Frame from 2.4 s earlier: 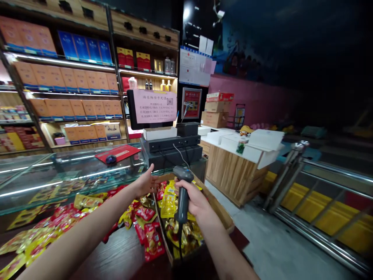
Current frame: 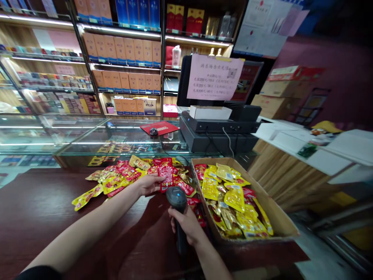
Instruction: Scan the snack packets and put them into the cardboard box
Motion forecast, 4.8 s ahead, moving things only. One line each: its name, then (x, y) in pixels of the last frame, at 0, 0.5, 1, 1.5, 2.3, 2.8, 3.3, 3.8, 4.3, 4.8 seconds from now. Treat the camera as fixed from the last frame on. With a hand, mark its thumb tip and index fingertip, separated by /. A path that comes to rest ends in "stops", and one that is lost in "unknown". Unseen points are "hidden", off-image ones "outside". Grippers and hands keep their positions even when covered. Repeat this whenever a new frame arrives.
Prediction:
black handheld barcode scanner: (179, 216) (177, 219) (182, 213) (210, 194) (237, 194) (201, 229) (191, 232) (179, 236) (180, 221) (181, 219)
red snack packet: (166, 178) (168, 178) (166, 182) (186, 181) (221, 182) stops
red snack packet: hidden hidden hidden hidden hidden (185, 208) (177, 222) (158, 216) (164, 191) (166, 188)
left hand: (166, 178)/(161, 177) (169, 179)/(163, 176) (168, 181)/(163, 180) (174, 157)/(183, 173) (194, 153)/(201, 170) (173, 186)/(185, 203) (177, 211)/(176, 214) (163, 211)/(156, 201) (170, 198)/(163, 188) (171, 200)/(166, 190)
right hand: (168, 209)/(171, 210) (166, 213)/(169, 214) (173, 207)/(175, 202) (202, 183)/(201, 179) (231, 181)/(227, 177) (191, 219)/(192, 213) (180, 227)/(181, 221) (168, 232)/(169, 223) (167, 214)/(170, 219) (169, 212)/(172, 218)

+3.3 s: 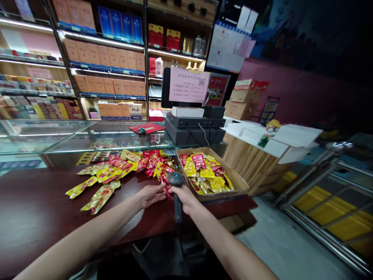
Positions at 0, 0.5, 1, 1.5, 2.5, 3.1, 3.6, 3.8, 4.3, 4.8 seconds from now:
black handheld barcode scanner: (177, 193) (168, 196) (168, 185) (169, 184) hidden (194, 172) (134, 186) (134, 186) (170, 187) (178, 191)
red snack packet: (166, 189) (151, 188) (155, 174) (156, 172) (218, 162) (199, 161) stops
gold foil snack packet: (100, 198) (100, 198) (100, 198) (100, 198) (100, 198) (100, 198) (100, 198) (106, 196) (161, 190) (167, 185)
yellow snack packet: hidden (110, 173) (110, 173) (110, 173) (110, 173) (110, 173) (110, 173) (110, 173) (141, 168) (153, 171)
yellow snack packet: (82, 187) (82, 187) (82, 187) (82, 187) (82, 187) (82, 187) (82, 187) (87, 183) (135, 181) (146, 180)
left hand: (166, 184)/(165, 188) (154, 184)/(149, 180) (160, 176)/(153, 171) (161, 176)/(156, 171) (207, 134)/(220, 150) (141, 151)/(156, 159) (87, 177)/(90, 172) (108, 181)/(104, 174) (156, 180)/(153, 172) (166, 184)/(164, 185)
right hand: (169, 190)/(169, 187) (159, 194)/(160, 189) (158, 181)/(161, 186) (160, 180)/(162, 184) unknown

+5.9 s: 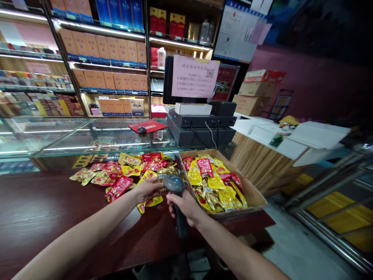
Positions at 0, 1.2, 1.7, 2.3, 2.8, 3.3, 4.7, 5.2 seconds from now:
black handheld barcode scanner: (177, 201) (190, 190) (253, 184) (220, 183) (166, 195) (167, 195) (165, 218) (166, 219)
gold foil snack packet: (159, 182) (169, 180) (223, 168) (218, 176) (213, 185) hidden hidden hidden
yellow snack packet: (150, 184) (150, 184) (150, 184) (150, 184) (150, 184) (150, 187) (159, 176) (168, 181)
left hand: (167, 185)/(167, 180) (153, 157)/(169, 173) (206, 143)/(222, 162) (169, 142)/(184, 157) (120, 177)/(133, 179) (157, 187)/(155, 178) (161, 176)/(157, 176) unknown
right hand: (166, 195)/(169, 201) (183, 183)/(183, 181) (243, 173)/(243, 170) (212, 174)/(211, 172) (158, 192)/(158, 187) (160, 192)/(161, 186) (152, 211)/(155, 214) (154, 212)/(157, 214)

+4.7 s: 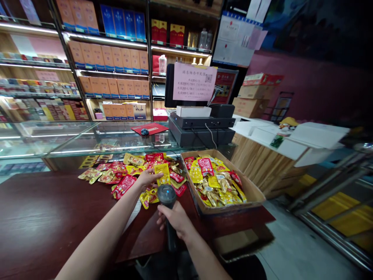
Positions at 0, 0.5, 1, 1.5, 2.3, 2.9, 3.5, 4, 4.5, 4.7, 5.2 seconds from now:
black handheld barcode scanner: (168, 212) (170, 212) (206, 201) (253, 193) (198, 197) (172, 202) (180, 201) (176, 219) (177, 217) (181, 207) (196, 185)
yellow snack packet: (162, 174) (170, 179) (179, 184) (217, 179) (212, 182) stops
yellow snack packet: (149, 198) (149, 198) (149, 198) (149, 198) (149, 198) (155, 195) (161, 189) (163, 182) (162, 182) (161, 187) (176, 173)
right hand: (157, 205)/(160, 208) (159, 206)/(161, 208) (197, 193)/(195, 186) (241, 183)/(238, 176) (187, 192)/(185, 186) (167, 194)/(167, 191) (171, 200)/(169, 196) (166, 217)/(166, 219) (168, 214)/(168, 211) (172, 207)/(172, 199) (187, 179)/(186, 175)

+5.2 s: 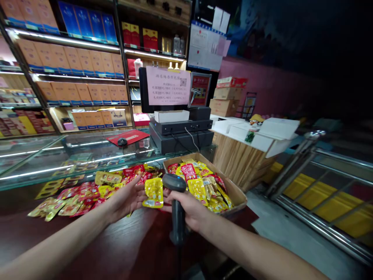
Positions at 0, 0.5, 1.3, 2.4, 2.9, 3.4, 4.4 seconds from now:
black handheld barcode scanner: (177, 204) (163, 205) (144, 207) (154, 216) (156, 221) (155, 223) (215, 196)
yellow snack packet: (153, 193) (188, 184) stops
yellow snack packet: hidden hidden (130, 197) (135, 197) (141, 186) (142, 188) (182, 186)
left hand: (144, 176)/(152, 185) (168, 149)/(173, 159) (114, 192)/(123, 192) (135, 195)/(136, 191) (141, 184)/(141, 183) (140, 185)/(140, 183) (174, 162)/(187, 177)

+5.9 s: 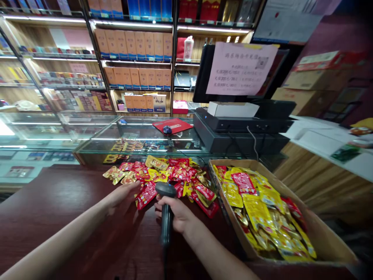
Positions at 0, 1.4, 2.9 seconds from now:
black handheld barcode scanner: hidden (205, 233) (329, 206)
red snack packet: (146, 194) (189, 184) (274, 190)
left hand: (142, 181)/(145, 186) (189, 183)/(184, 182) (262, 151)/(257, 159)

